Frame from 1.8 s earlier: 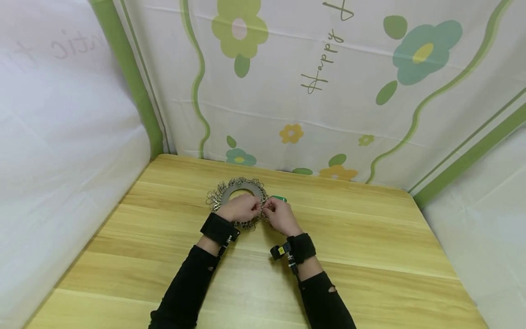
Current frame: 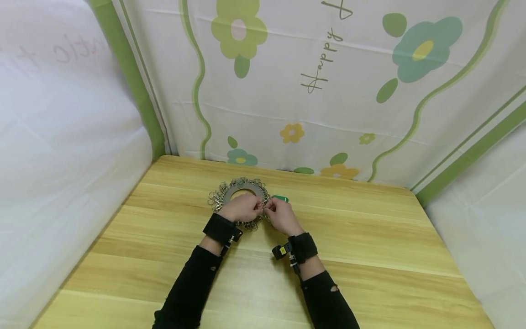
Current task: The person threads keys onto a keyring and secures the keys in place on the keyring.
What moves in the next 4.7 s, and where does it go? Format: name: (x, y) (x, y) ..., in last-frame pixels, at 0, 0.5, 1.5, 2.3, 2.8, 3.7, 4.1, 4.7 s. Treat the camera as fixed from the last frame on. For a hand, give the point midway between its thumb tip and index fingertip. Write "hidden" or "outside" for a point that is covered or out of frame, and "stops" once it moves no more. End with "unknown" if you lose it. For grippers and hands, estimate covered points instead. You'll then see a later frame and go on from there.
left hand: (259, 212) (261, 214) (262, 213) (261, 214) (260, 215) (260, 216) (258, 222) (257, 229)
right hand: (265, 211) (265, 209) (265, 210) (266, 209) (265, 211) (266, 212) (264, 222) (264, 233)

